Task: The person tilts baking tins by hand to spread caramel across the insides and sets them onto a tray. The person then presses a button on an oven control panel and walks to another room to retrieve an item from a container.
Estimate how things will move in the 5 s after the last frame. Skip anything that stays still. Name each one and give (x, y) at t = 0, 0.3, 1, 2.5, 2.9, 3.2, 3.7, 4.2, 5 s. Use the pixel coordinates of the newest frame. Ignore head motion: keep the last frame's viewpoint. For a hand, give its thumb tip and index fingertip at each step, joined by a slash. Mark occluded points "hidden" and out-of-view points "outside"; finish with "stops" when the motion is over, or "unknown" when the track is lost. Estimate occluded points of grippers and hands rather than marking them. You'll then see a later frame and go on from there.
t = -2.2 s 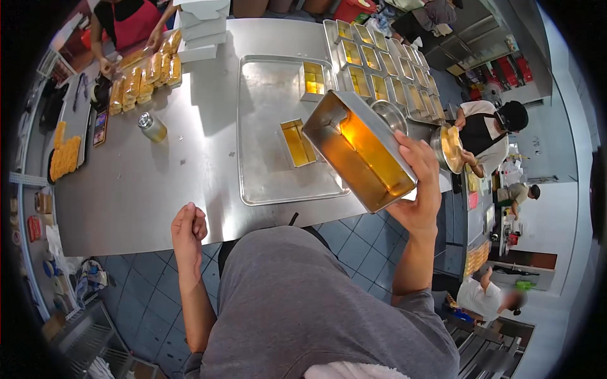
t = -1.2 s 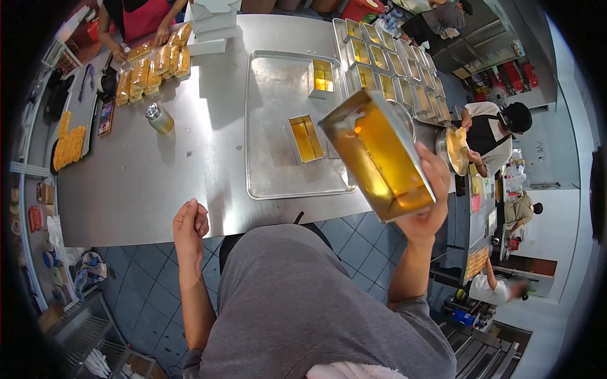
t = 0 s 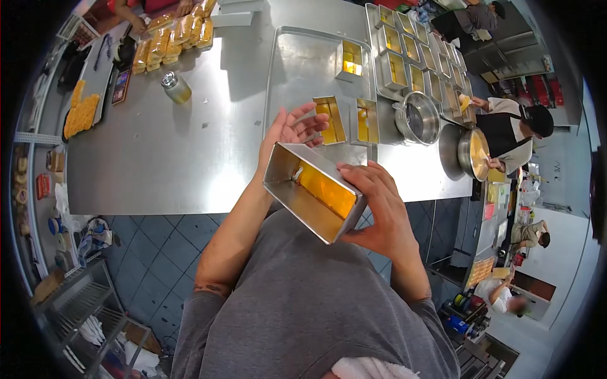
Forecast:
metal loaf tin with caramel: (314, 192) (313, 190) (315, 187) (329, 177) (356, 176) (383, 156) (326, 54) (319, 46) (316, 51)
metal loaf tin with caramel: (329, 120) (329, 120) (329, 120) (329, 120) (329, 120) (329, 120) (326, 119) (304, 108) (325, 93)
metal loaf tin with caramel: (366, 121) (366, 121) (366, 121) (366, 121) (366, 121) (366, 121) (366, 121) (365, 117) (362, 107)
left hand: (283, 108)/(315, 106) (283, 111)/(315, 110) (284, 114)/(314, 115) (294, 131)/(307, 139) (315, 138)/(314, 142) (320, 125)/(312, 133) (312, 126)/(307, 130) (283, 123)/(279, 125) (296, 46)/(290, 46)
right hand: (340, 228)/(348, 174) (342, 227)/(345, 170) (341, 226)/(344, 169) (333, 209)/(338, 168) (355, 205)/(363, 176) (374, 187)/(385, 171) (318, 75)/(339, 71) (370, 105)/(374, 103) (371, 109)/(370, 112)

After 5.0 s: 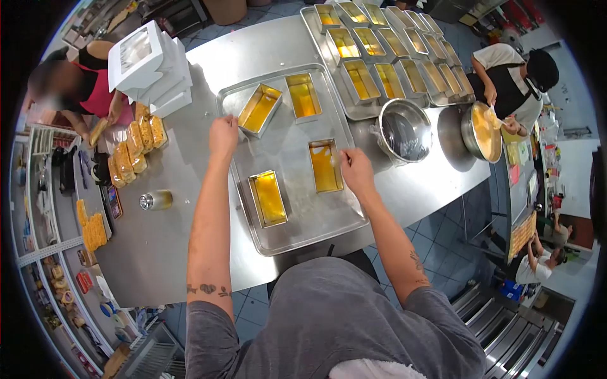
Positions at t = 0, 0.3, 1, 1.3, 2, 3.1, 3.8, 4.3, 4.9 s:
metal loaf tin with caramel: (259, 110) (258, 109) (244, 51) (244, 51) (244, 51) (244, 51) (244, 51) hidden hidden
metal loaf tin with caramel: (303, 97) (302, 96) (284, 40) (284, 40) (284, 40) (284, 40) (284, 40) hidden hidden
large metal baking tray: (289, 154) (289, 154) (289, 154) (289, 144) (275, 91) (276, 82) (276, 82) hidden hidden
left hand: (235, 117)/(232, 117) (242, 124)/(239, 127) (249, 243)/(251, 248) (257, 243)/(263, 248) (239, 181)/(243, 182) (253, 176)/(258, 174) (361, 221)/(361, 219) (392, 301)/(397, 294) (391, 350)/(392, 349)
right hand: (340, 155)/(342, 156) (321, 104)/(323, 109) (374, 209)/(377, 205) (363, 209)/(362, 211) (340, 150)/(337, 153) (373, 268)/(368, 267) (338, 337)/(334, 332) (315, 352)/(314, 350) (270, 327)/(265, 324)

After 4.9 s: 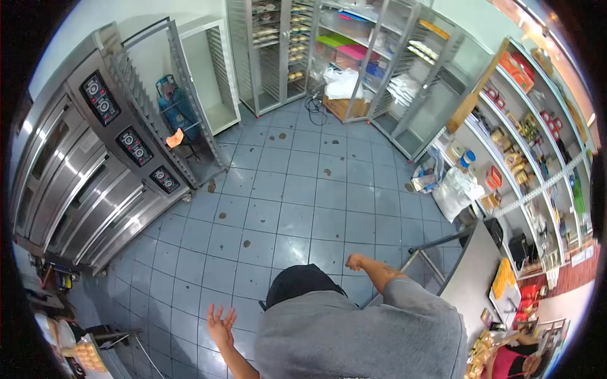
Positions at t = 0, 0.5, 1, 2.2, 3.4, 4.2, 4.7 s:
left hand: (216, 315)/(210, 305) (240, 359)/(236, 352) (264, 364)/(264, 359) (219, 339)/(224, 337) (139, 288)/(143, 289) (143, 270)/(146, 272) (174, 250)/(176, 248)
right hand: (344, 267)/(350, 269) (334, 302)/(336, 303) (341, 302)/(335, 303) (228, 215)/(224, 216) (98, 126)/(99, 122) (235, 225)/(237, 226) (209, 199)/(213, 201)

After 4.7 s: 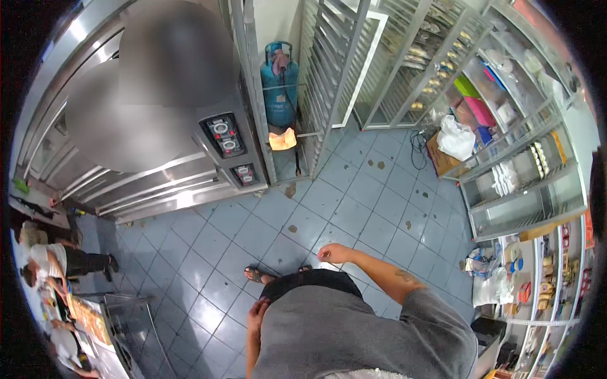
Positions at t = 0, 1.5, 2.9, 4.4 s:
left hand: (260, 306)/(261, 301) outside (440, 273)/(440, 267) (499, 288)/(499, 286)
right hand: (320, 262)/(320, 260) outside (368, 318)/(363, 320) (513, 335)/(511, 337)

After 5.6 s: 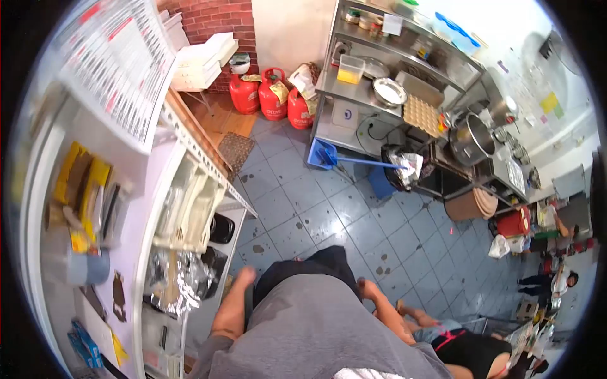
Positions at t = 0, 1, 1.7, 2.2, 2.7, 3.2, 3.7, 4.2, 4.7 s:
black rectangular device: hidden hidden hidden (136, 73) (151, 88) (144, 64) (150, 68) (143, 76) (143, 76)
left hand: (257, 260)/(256, 263) (198, 94)/(194, 95) (152, 137)/(154, 143) (124, 141)/(126, 144) (104, 135)/(105, 138) (113, 72)/(116, 72) (118, 84)/(119, 87) (116, 84)/(119, 85) (118, 76)/(119, 78)
right hand: (358, 286)/(357, 286) (270, 91)/(270, 93) (160, 59)/(159, 62) (138, 66)/(140, 66) (149, 84)/(150, 83) (134, 62)/(138, 59) (139, 59)/(143, 57) (126, 74)/(127, 77) (121, 76)/(121, 79)

